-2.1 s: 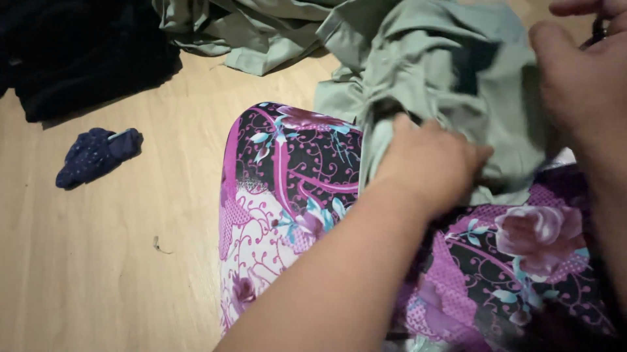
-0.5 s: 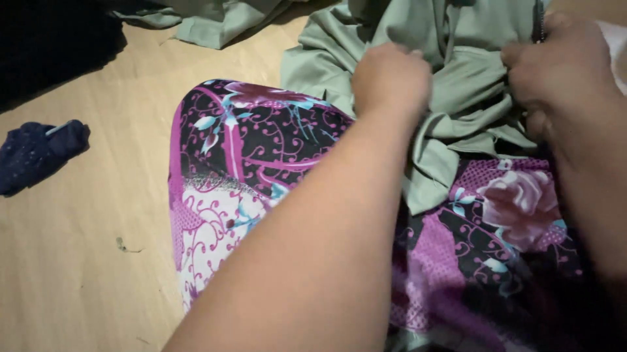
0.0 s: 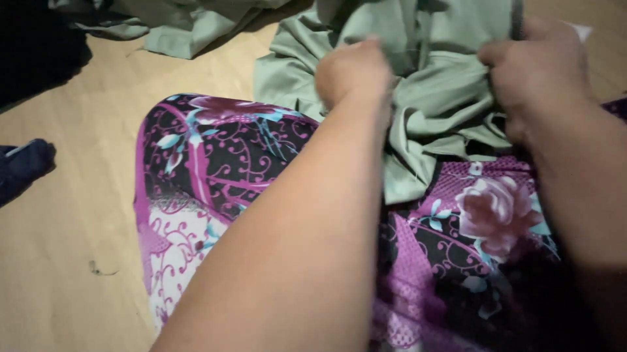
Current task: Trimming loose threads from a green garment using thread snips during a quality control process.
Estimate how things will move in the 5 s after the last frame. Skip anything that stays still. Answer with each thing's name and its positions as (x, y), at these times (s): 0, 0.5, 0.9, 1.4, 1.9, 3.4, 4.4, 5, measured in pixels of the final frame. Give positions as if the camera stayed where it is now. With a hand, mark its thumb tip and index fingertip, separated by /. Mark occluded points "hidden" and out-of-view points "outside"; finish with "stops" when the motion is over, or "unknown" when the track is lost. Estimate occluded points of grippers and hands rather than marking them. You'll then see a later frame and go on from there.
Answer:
sage green garment: (416, 78) (416, 75) (423, 71) (416, 69) (421, 62) (428, 86) (412, 68) (423, 45)
black thread snips: (516, 24) (544, 13) (549, 17) (568, 18) (552, 28) hidden (440, 18) (458, 40)
left hand: (372, 42)/(368, 62) (413, 35)/(425, 92) (436, 46)/(419, 70) (348, 36)/(349, 83) (386, 63)/(380, 68) (336, 28)/(310, 8) (388, 60)/outside (405, 55)/(403, 15)
right hand: (479, 53)/(479, 34) (494, 48)/(515, 38) (501, 53)/(519, 47) (515, 39)/(530, 29) (504, 43)/(511, 40) outside/(542, 9) (407, 26)/(412, 30) (416, 24)/(429, 60)

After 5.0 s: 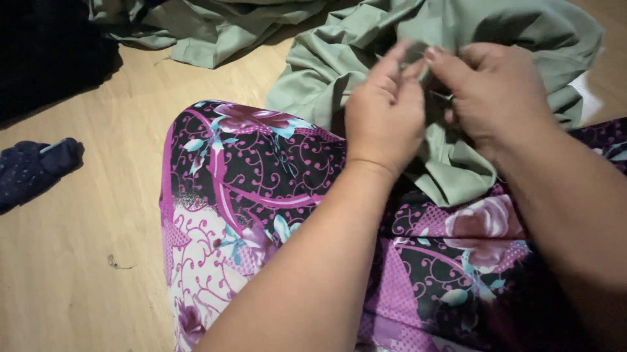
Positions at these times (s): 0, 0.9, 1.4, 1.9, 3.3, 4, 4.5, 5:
sage green garment: (431, 68) (432, 77) (439, 80) (443, 74) (437, 88) (449, 87) (432, 82) (426, 85)
black thread snips: (464, 65) (487, 92) (525, 75) (572, 55) (502, 108) (510, 91) (444, 138) (436, 163)
left hand: (414, 77)/(413, 41) (402, 64)/(404, 62) (355, 78)/(347, 56) (422, 67)/(424, 75) (412, 62)/(411, 51) (444, 85)/(415, 51) (401, 71)/(350, 52) (408, 57)/(400, 63)
right hand: (425, 49)/(436, 82) (457, 58)/(468, 73) (624, 55)/(626, 67) outside/(555, 45) (518, 22)/(468, 16) (518, 23)/(466, 16) (426, 187)/(461, 174) (417, 208)/(444, 205)

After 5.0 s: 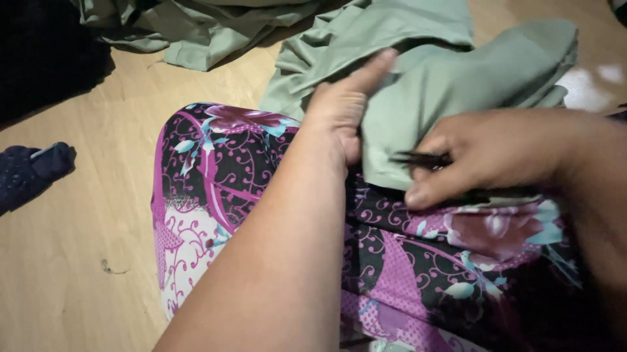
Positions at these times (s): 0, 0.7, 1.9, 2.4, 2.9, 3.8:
sage green garment: (416, 83) (418, 85) (412, 80) (412, 82) (430, 87) (395, 64)
black thread snips: (428, 160) (469, 87) (497, 49) hidden hidden (543, 44)
left hand: (397, 55)/(391, 61) (330, 82)/(331, 73) (427, 109)/(416, 91) (308, 47)/(305, 48) (436, 70)/(375, 20) (267, 46)/(291, 45)
right hand: (410, 206)/(437, 202) (443, 110)/(448, 107) (457, 51)/(453, 45) unknown

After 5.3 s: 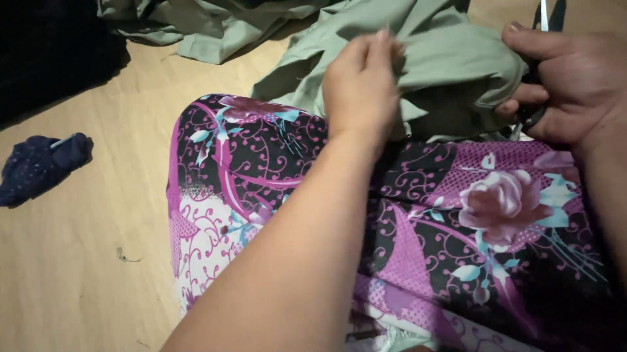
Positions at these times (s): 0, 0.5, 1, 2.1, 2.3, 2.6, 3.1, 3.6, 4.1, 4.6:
sage green garment: (407, 64) (417, 66) (394, 45) (393, 58) (398, 56) (398, 60) (398, 60) (398, 63) (397, 61) (391, 57)
black thread snips: (539, 57) (550, 63) (482, 51) (558, 14) outside outside (571, 14) outside (586, 30) (532, 41)
left hand: (389, 35)/(405, 47) (393, 51)/(399, 54) (409, 34)/(414, 69) (417, 71)/(397, 46) (416, 78)/(399, 50) (424, 92)/(421, 65) (404, 91)/(406, 80) (415, 75)/(400, 74) (382, 86)/(373, 55) (489, 116)/(453, 93)
right hand: (502, 29)/(503, 48) (517, 29)/(512, 37) (425, 71)/(435, 64) (493, 28)/(503, 38) (577, 11)/(572, 24) (568, 31)/(588, 37) (498, 20)/(510, 4) (559, 0)/(577, 9) (529, 44)/outside (470, 68)/(468, 39)

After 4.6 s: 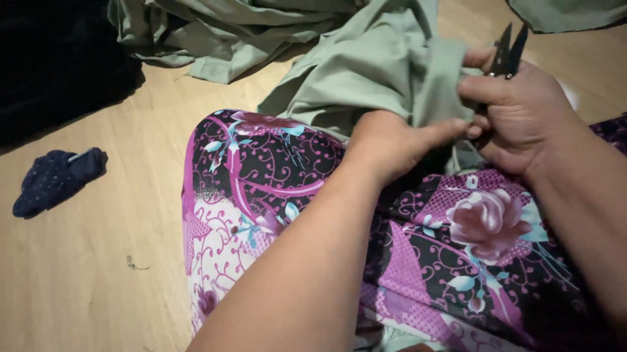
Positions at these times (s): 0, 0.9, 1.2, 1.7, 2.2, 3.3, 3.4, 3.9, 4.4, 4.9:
sage green garment: (382, 78) (375, 69) (372, 72) (367, 71) (365, 74) (372, 75) (370, 77) (370, 79) (371, 80) (395, 58)
black thread snips: (505, 65) (478, 91) (483, 95) (472, 94) (500, 87) (491, 71) (501, 70) (509, 73) (480, 76) (522, 71)
left hand: (466, 129)/(439, 109) (465, 121)/(454, 104) (471, 117)/(449, 111) (391, 108)/(388, 120) (360, 90)/(351, 98) (428, 117)/(421, 120) (424, 124)/(422, 118) (377, 70)/(382, 73) (460, 78)/(446, 105) (451, 42)/(429, 90)
right hand: (452, 88)/(450, 63) (440, 113)/(441, 91) (444, 123)/(448, 93) (423, 111)/(429, 96) (455, 93)/(466, 81) (444, 70)/(452, 83) (450, 64)/(458, 75) (456, 83)/(473, 73) (450, 79)/(435, 90) (467, 65)/(473, 71)

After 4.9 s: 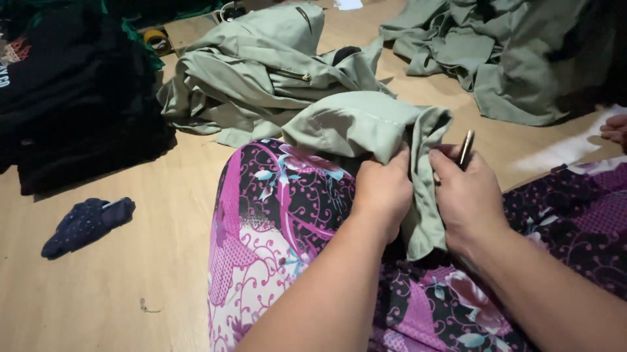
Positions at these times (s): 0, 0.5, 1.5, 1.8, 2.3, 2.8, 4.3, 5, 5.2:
sage green garment: (382, 142) (394, 132) (361, 140) (362, 144) (342, 149) (302, 152) (302, 151) (290, 158) (292, 160)
black thread snips: (465, 154) (479, 135) (373, 138) (367, 137) (353, 135) (283, 144) (370, 123) (318, 123) (349, 114)
left hand: (416, 136)/(406, 163) (406, 103)/(395, 139) (332, 132)/(337, 148) (309, 137)/(323, 143) (319, 147)/(320, 155) (252, 156)/(257, 163) (187, 146)/(215, 144) (190, 174)/(211, 173) (207, 170)/(174, 176)
right hand: (430, 149)/(435, 152) (447, 133)/(452, 137) (348, 142)/(354, 140) (343, 141)/(349, 143) (322, 137)/(336, 137) (260, 154)/(266, 152) (357, 138)/(352, 129) (300, 122)/(307, 131) (330, 105)/(331, 116)

